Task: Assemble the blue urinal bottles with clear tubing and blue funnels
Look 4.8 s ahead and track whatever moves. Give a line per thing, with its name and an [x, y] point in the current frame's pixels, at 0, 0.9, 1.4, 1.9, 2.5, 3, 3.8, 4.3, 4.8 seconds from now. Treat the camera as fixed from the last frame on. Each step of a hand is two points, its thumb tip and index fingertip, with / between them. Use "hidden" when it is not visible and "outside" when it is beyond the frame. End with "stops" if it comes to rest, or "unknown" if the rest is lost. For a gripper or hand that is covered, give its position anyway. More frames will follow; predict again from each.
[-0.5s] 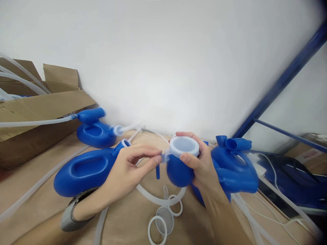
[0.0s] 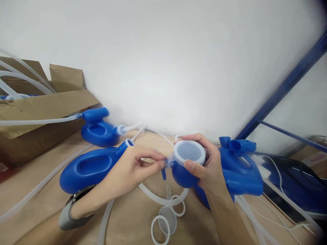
blue funnel with white rim and handle: [186, 165] [167, 153] [169, 162] stops
blue urinal bottle: [92, 169] [92, 169] [99, 168] [99, 170] [98, 167] [96, 168] [92, 170] [94, 169] [83, 165]
white plastic ring: [160, 231] [160, 231] [160, 231] [160, 231] [160, 231] [157, 212] [134, 150] [153, 151] [154, 163]
left hand: [167, 163]/[170, 165] [145, 157]/[145, 144] [117, 157]/[125, 136] [107, 166]/[119, 148] [112, 163]/[116, 151] unknown
right hand: [178, 160]/[182, 141] [160, 158]/[162, 146] [158, 173]/[154, 163] [174, 204]/[166, 201] [182, 214]/[176, 206] [153, 227]/[146, 203] [130, 157]/[127, 145] [151, 157]/[147, 151] [156, 168]/[147, 158]

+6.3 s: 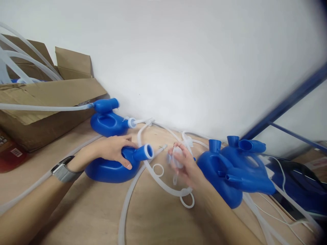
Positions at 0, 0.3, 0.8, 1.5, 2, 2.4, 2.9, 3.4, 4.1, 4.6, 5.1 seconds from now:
translucent round lid with strap: [177, 157] [150, 151] [146, 148] [145, 147] [145, 148] [145, 149] [145, 150] [146, 149] [146, 151] [145, 151] [160, 138]
right hand: [170, 151]/[174, 148] [143, 157]/[144, 142] [139, 154]/[135, 139] [141, 147]/[136, 140] [149, 144]/[136, 131] unknown

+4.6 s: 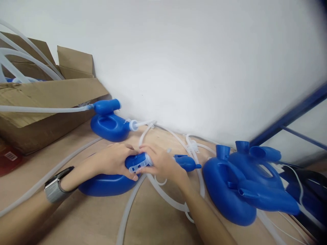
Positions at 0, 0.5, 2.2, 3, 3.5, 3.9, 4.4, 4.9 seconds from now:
blue urinal bottle: [110, 178] [111, 175] [106, 166] stops
translucent round lid with strap: [148, 160] [164, 145] hidden [185, 186] stops
clear corrugated tube with cap: [181, 207] [181, 207] [181, 220] [251, 232] [279, 227] [262, 232] [225, 223] [207, 221]
left hand: [137, 179]/[140, 155] [136, 178]/[139, 159] [128, 170]/[133, 148] stops
right hand: [134, 172]/[136, 153] [170, 133]/[156, 142] [143, 140]/[146, 140] [181, 149]/[174, 145] [197, 139]/[191, 137] [186, 142]/[180, 141] [174, 147]/[160, 142] [135, 162]/[143, 140]

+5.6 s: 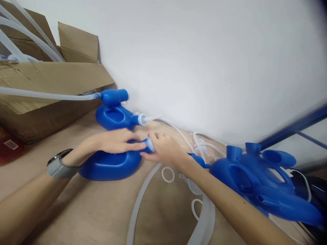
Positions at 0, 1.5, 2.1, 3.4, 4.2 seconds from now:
clear corrugated tube with cap: [208, 218] [200, 214] [202, 213] [199, 216] [194, 220]
left hand: [146, 145]/[139, 149] [141, 158]/[143, 151] [144, 146]/[146, 141] [139, 151]/[145, 142] [139, 154]/[141, 147]
right hand: [140, 154]/[148, 138] [138, 154]/[145, 135] [145, 149]/[141, 137] [140, 152]/[140, 144] [141, 143]/[140, 139]

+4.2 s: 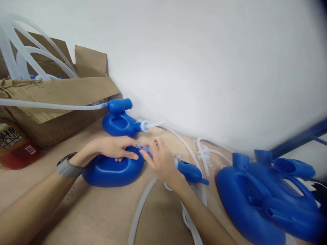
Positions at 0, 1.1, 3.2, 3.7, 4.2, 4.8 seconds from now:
blue urinal bottle: [113, 167] [113, 167] [117, 168] [115, 166] [106, 155] [106, 152]
clear corrugated tube with cap: [194, 231] [190, 233] [208, 240] outside [214, 243] outside
left hand: [140, 160]/[143, 153] [142, 153]/[138, 156] [141, 148]/[143, 151] [139, 166]/[140, 156] [126, 149]/[131, 139] [204, 114]/[189, 90]
right hand: [143, 150]/[142, 146] [142, 149]/[141, 149] [146, 158]/[145, 148] [182, 142]/[182, 137] [205, 135]/[203, 131] outside

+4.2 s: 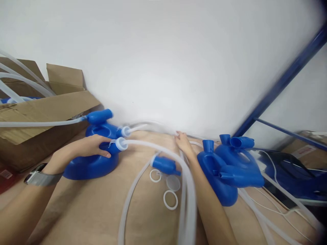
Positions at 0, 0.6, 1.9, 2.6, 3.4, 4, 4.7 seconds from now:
blue funnel with white rim and handle: [165, 165] [165, 165] [167, 166] [169, 134] [179, 141] [183, 146] [184, 165]
clear corrugated tube with cap: [191, 211] [202, 206] [174, 219] [159, 208] [154, 206] [167, 205] [184, 214]
left hand: [111, 154]/[115, 144] [148, 114]/[146, 99] [163, 182]/[176, 149] [171, 143]/[174, 124] [175, 146]/[192, 135] [179, 151]/[197, 143] [196, 164]/[194, 166]
right hand: [176, 130]/[176, 127] [251, 130]/[243, 121] [201, 154]/[193, 151] [218, 143]/[208, 140] [211, 141]/[215, 157] [209, 138]/[207, 156] [204, 142]/[201, 157]

